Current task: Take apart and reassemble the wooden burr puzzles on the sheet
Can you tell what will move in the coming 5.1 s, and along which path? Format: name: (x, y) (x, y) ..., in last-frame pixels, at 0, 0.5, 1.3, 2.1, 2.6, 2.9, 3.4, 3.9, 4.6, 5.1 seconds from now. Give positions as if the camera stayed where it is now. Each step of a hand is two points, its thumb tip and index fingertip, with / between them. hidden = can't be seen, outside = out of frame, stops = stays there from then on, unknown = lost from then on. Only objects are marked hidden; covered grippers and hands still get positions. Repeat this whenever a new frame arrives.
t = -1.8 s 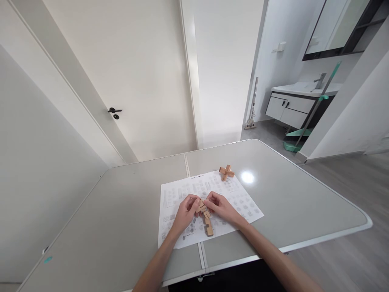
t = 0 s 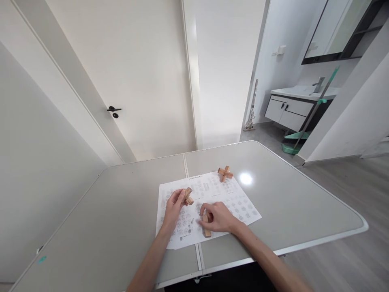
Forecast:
light wooden burr puzzle: (187, 197) (194, 199) (197, 201) (197, 200) (198, 203) (200, 203) (200, 204) (198, 204) (201, 206) (204, 196)
light notched wooden block: (207, 226) (205, 208) (201, 202) hidden hidden hidden hidden hidden hidden hidden
left hand: (185, 192)/(187, 191) (191, 196)/(193, 192) (195, 199)/(196, 193) (203, 210)/(197, 189) (203, 212)/(200, 195) (204, 213)/(201, 195) (204, 214)/(202, 197) (204, 212)/(200, 195) (206, 217)/(202, 197) (205, 210)/(198, 190)
right hand: (202, 222)/(203, 218) (206, 200)/(203, 202) (203, 205)/(202, 201) (206, 202)/(205, 198) (206, 202)/(203, 198) (206, 204)/(202, 199) (206, 205)/(202, 202) (208, 198)/(204, 195) (205, 201)/(212, 211) (210, 192)/(213, 205)

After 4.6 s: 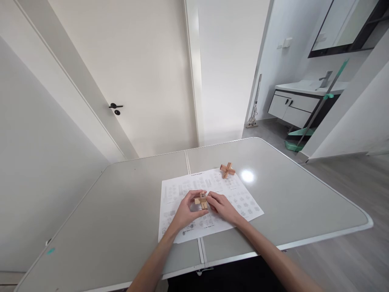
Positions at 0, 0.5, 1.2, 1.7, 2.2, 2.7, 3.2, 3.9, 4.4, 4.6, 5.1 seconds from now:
light wooden burr puzzle: (202, 202) (206, 192) (231, 180) stops
left hand: (208, 212)/(204, 193) (206, 206)/(200, 186) (196, 194)/(196, 191) (188, 189)/(189, 189) (174, 184)/(174, 185) (180, 189)/(180, 190) stops
right hand: (207, 196)/(214, 206) (211, 188)/(215, 201) (230, 178)/(228, 187) (210, 192)/(214, 198) (207, 204)/(210, 208) stops

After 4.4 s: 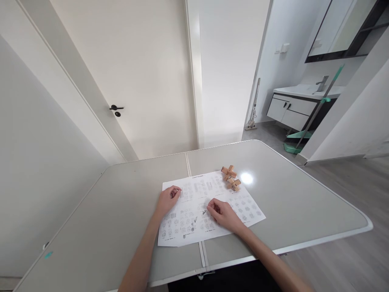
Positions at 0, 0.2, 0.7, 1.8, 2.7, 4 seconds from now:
brown wooden cross puzzle: (229, 173) (229, 173) (229, 173) (229, 173) (229, 173) (212, 169)
right hand: (208, 207)/(210, 212) (208, 206)/(211, 212) (208, 207)/(210, 213) (208, 206)/(210, 212) (210, 202)/(212, 208) (219, 170)/(219, 173)

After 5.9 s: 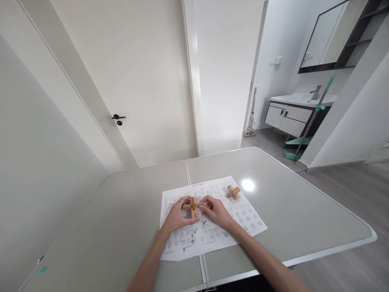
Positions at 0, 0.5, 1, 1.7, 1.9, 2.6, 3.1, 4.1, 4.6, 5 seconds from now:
right hand: (200, 205)/(200, 206) (199, 208)/(201, 209) (199, 208)/(200, 208) (201, 205)/(201, 206) (201, 206)/(201, 207) (200, 206)/(200, 206) (199, 209)/(198, 207) (202, 201)/(207, 214) (202, 201)/(203, 210) (203, 203)/(201, 205)

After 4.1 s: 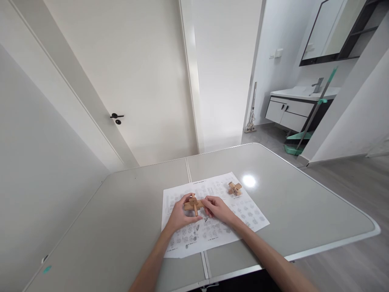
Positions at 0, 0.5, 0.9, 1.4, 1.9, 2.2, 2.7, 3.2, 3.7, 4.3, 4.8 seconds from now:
brown wooden cross puzzle: (194, 204) (195, 204) (197, 204) (201, 195) (210, 191) (210, 190) (203, 190) (202, 192) (208, 188) (211, 189) (205, 195)
left hand: (202, 218)/(195, 195) (201, 216)/(195, 193) (203, 218)/(196, 193) (195, 201)/(195, 198) (203, 197)/(204, 200) (204, 197)/(204, 199) (198, 195)/(197, 199) (199, 196)/(198, 199) (201, 195)/(205, 204) (202, 198)/(202, 206) (211, 210)/(197, 181)
right hand: (202, 199)/(208, 211) (203, 198)/(204, 207) (203, 200)/(202, 202) (207, 196)/(208, 200) (212, 193)/(212, 196) (213, 192)/(212, 194) (209, 190)/(208, 199) (208, 192)/(212, 204) (215, 189)/(220, 200) (215, 193)/(219, 200) (211, 194)/(218, 205)

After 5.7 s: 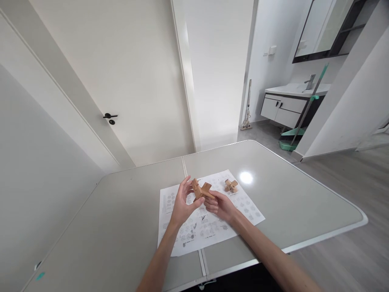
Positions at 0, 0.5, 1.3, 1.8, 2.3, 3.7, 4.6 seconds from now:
brown wooden cross puzzle: (204, 191) (203, 192) (202, 193) (201, 193) (201, 192) (200, 199) (204, 195)
brown flat slotted wooden piece: (196, 188) (179, 186) (170, 191) stops
left hand: (202, 197)/(192, 177) (185, 191)/(173, 179) (175, 194)/(165, 186) (176, 195)/(166, 187) (180, 192)/(182, 189) (192, 197)/(195, 200) (194, 198)/(196, 200)
right hand: (209, 191)/(215, 201) (209, 190)/(215, 199) (207, 191)/(214, 199) (207, 191)/(214, 199) (207, 191)/(213, 200) (205, 189)/(200, 198) (207, 189)/(204, 193)

